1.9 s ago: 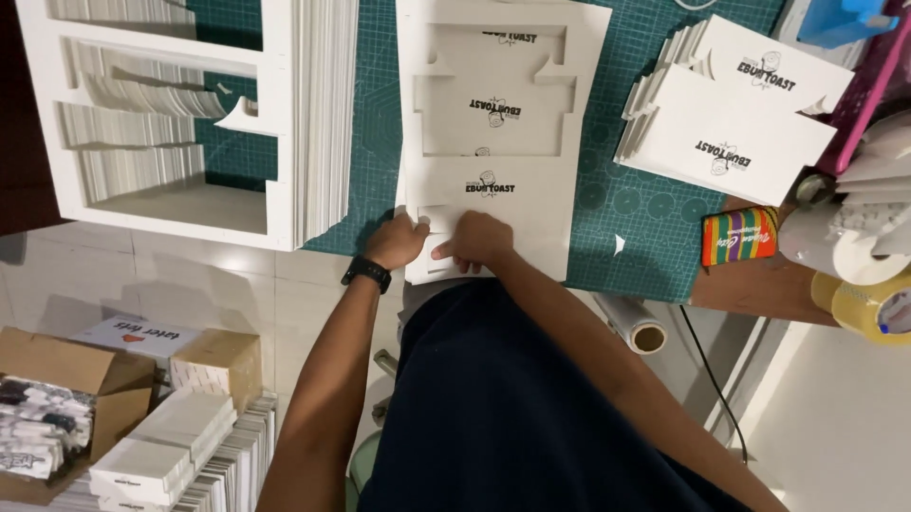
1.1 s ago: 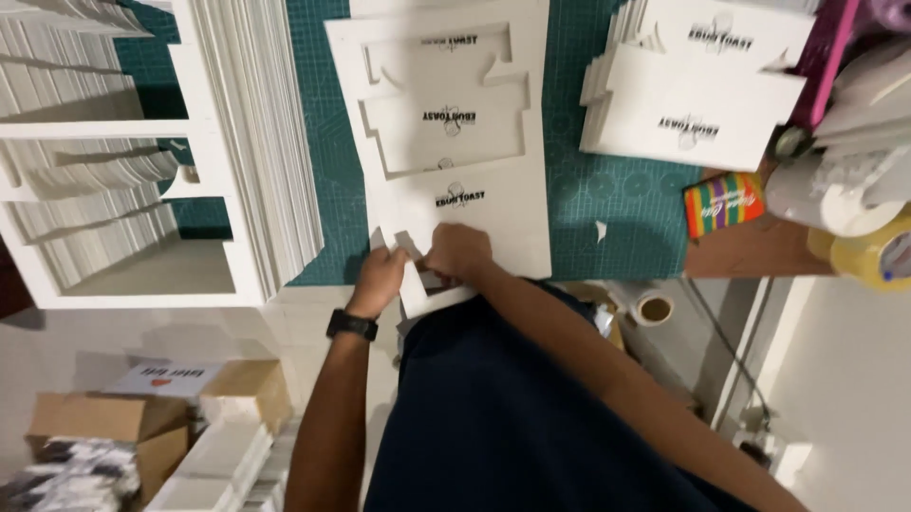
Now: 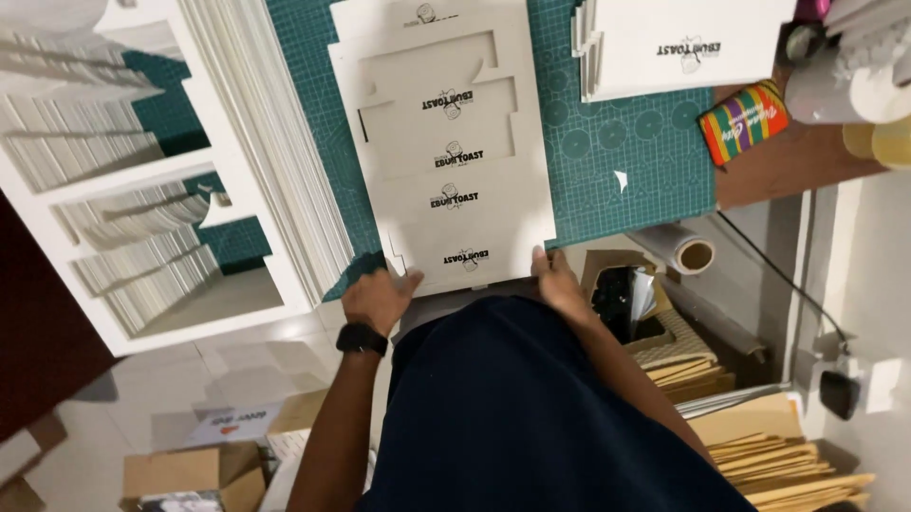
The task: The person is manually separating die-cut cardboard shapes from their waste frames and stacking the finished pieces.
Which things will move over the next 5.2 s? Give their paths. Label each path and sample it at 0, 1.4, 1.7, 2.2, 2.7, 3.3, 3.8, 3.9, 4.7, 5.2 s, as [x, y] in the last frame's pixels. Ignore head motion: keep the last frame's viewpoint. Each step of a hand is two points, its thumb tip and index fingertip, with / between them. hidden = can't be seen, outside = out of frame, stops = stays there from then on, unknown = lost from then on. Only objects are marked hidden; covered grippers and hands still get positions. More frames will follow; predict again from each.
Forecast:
left hand: [420, 274]/[387, 292] [505, 191]/[430, 145] [503, 186]/[421, 145] [503, 182]/[412, 148] [503, 180]/[412, 146] [499, 171]/[412, 146] [499, 182]/[418, 141] [487, 192]/[419, 147] [404, 204]/[391, 191] [401, 208]/[392, 200]
right hand: [535, 245]/[548, 255] [517, 184]/[529, 181] [512, 186]/[527, 184] [515, 198]/[519, 196] [509, 207]/[520, 196] [510, 212]/[517, 211] [515, 200]/[527, 194] [516, 199]/[525, 188] [421, 209]/[438, 227] [402, 215]/[429, 234]

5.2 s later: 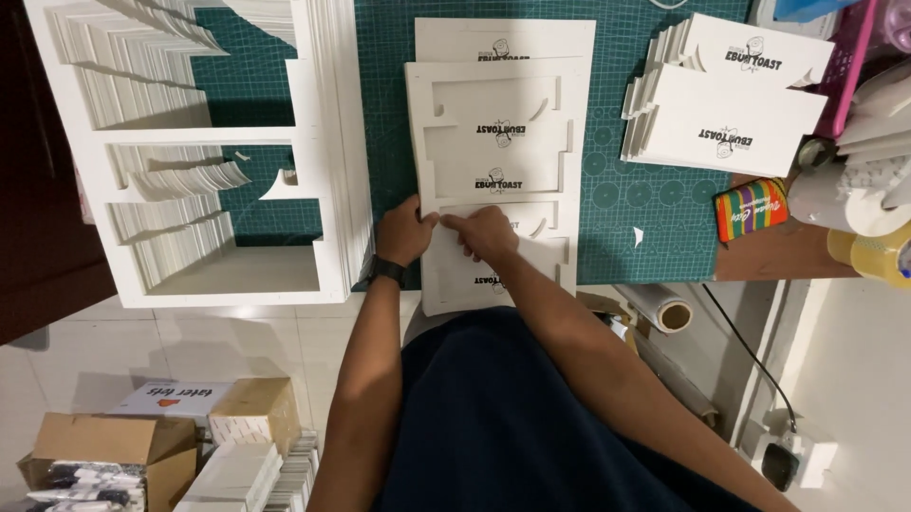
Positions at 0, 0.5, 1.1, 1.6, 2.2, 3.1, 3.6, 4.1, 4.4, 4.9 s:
white cardboard waste frames: [497, 195] [495, 194] [497, 193] [498, 195] [497, 193] [495, 193] [498, 194] [502, 194] [509, 187] [539, 188]
left hand: [437, 213]/[427, 204] [444, 243]/[427, 235] [450, 247]/[428, 240] [445, 239]/[441, 247] [446, 233]/[445, 244] [448, 230]/[443, 239] [445, 236]/[437, 239] [456, 230]/[449, 232] [457, 228]/[458, 243] [509, 239]/[503, 249]
right hand: [440, 221]/[461, 244] [439, 218]/[460, 239] [439, 218]/[460, 240] [437, 220]/[458, 240] [439, 218]/[454, 235] [446, 216]/[460, 231] [453, 212]/[467, 228] [448, 214]/[452, 210] [480, 228]/[481, 241] [573, 244]/[582, 185]

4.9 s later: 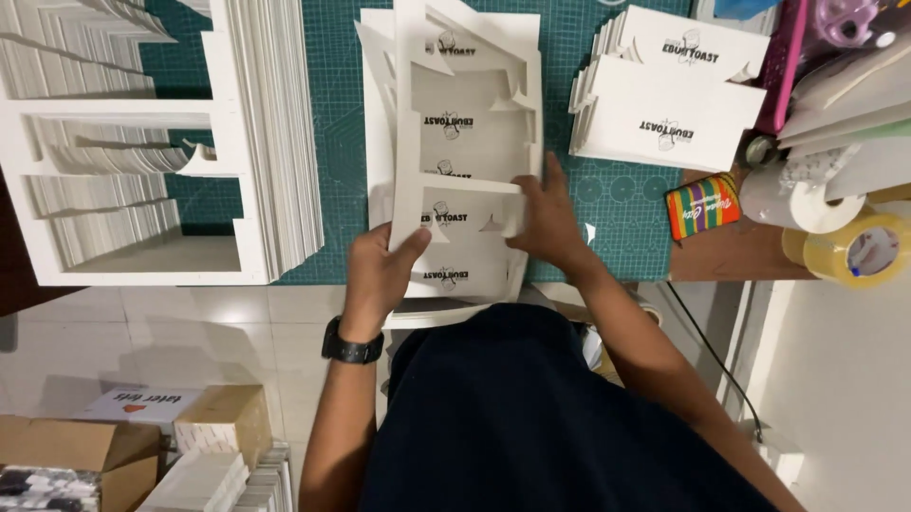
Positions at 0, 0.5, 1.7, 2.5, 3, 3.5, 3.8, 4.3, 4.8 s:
white cardboard waste frames: [467, 183] [467, 180] [451, 174] [637, 238] [653, 259] [646, 211] [554, 162] [511, 153] [522, 158]
left hand: [429, 232]/[426, 243] [406, 236]/[392, 233] [431, 250]/[430, 243] [689, 413]/[681, 404] [692, 408]/[668, 393] [565, 327]/[560, 297] [450, 258]/[445, 216] [417, 253]/[420, 210] [427, 250]/[420, 212]
right hand: [509, 243]/[515, 184] [538, 257]/[546, 181] [471, 250]/[465, 167] [528, 236]/[638, 178] [528, 230]/[606, 184] [580, 196]/[626, 181] [544, 230]/[582, 152] [543, 240]/[553, 153] [530, 218]/[571, 131]

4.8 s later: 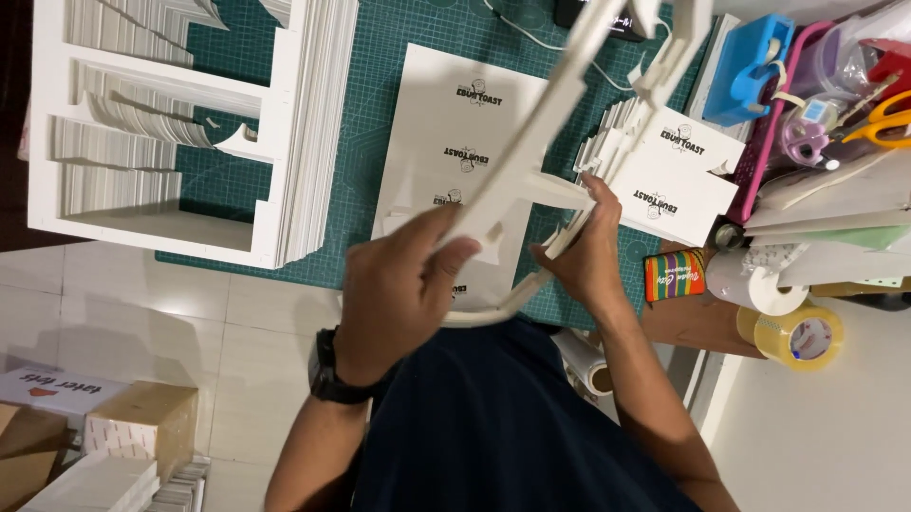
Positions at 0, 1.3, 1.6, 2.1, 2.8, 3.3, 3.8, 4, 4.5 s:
white cardboard waste frames: [552, 188] [508, 207] [506, 211] [493, 220] [524, 182] [513, 107] outside hidden outside
left hand: [475, 243]/[470, 210] [404, 242]/[395, 242] [428, 301]/[393, 197] [409, 288]/[408, 214] [409, 250]/[424, 168] [228, 144]/[188, 29] unknown
right hand: [537, 247]/[588, 177] [582, 275]/[574, 204] [582, 270]/[564, 205] [578, 271]/[553, 209] [626, 270]/[626, 177] [658, 168]/[870, 45] [189, 133]/outside unknown

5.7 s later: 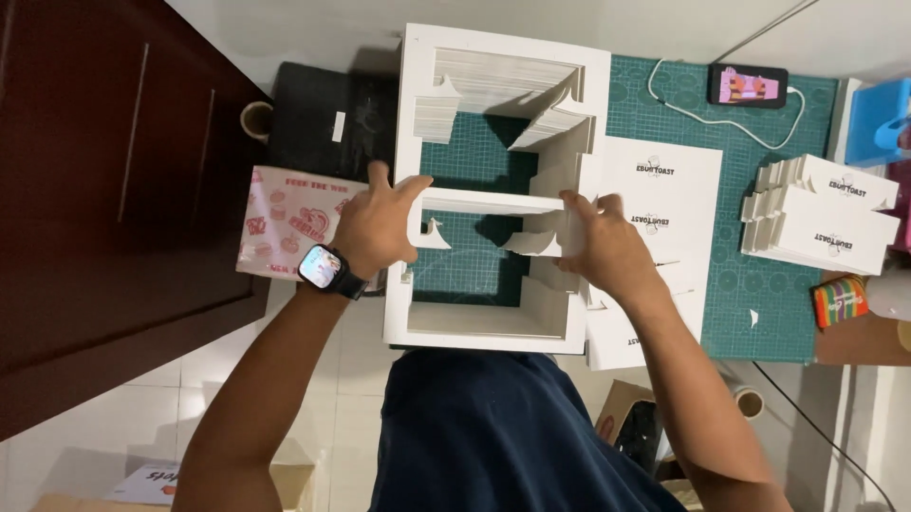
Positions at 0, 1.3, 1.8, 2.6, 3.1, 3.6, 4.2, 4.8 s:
bunch of die-cut printed box blanks: [643, 316] [643, 316] [643, 316] [643, 316] [643, 316] [636, 323] [684, 306] [669, 303]
left hand: [403, 253]/[426, 187] [403, 252]/[423, 185] [409, 252]/[423, 188] [398, 243]/[417, 197] [440, 273]/[406, 173] [545, 346]/[523, 315] [683, 341]/[640, 312] [648, 315]/[630, 309]
right hand: [560, 269]/[564, 199] [582, 87]/[595, 50] [582, 87]/[591, 54] [551, 265]/[529, 200] [633, 258]/[664, 225] [643, 352]/[637, 359] [701, 353]/[689, 341] [752, 309]/[747, 299]

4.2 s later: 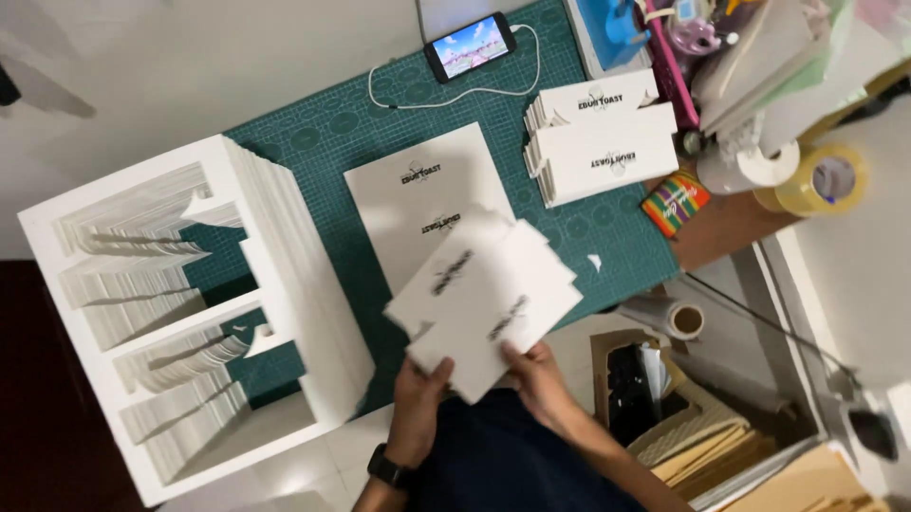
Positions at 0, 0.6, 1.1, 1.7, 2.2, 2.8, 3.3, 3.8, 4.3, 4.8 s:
bunch of die-cut printed box blanks: [481, 302] [479, 298] [481, 294] [476, 295] [467, 289] [614, 142] [614, 130] stops
left hand: [446, 359]/[423, 336] [444, 330]/[434, 328] [455, 315]/[419, 308] [447, 320]/[428, 318] [444, 323]/[433, 322] [571, 184]/[547, 186] [574, 160]/[547, 163] [444, 342]/[411, 342] [443, 324]/[428, 327] [434, 301]/[434, 320]
right hand: [502, 347]/[497, 335] [543, 274]/[537, 265] [534, 264]/[525, 234] [532, 261]/[521, 247] [525, 268]/[520, 253] [676, 160]/[686, 146] [672, 147]/[681, 136] [558, 286]/[564, 266] [551, 274]/[555, 253] [449, 314]/[469, 323]

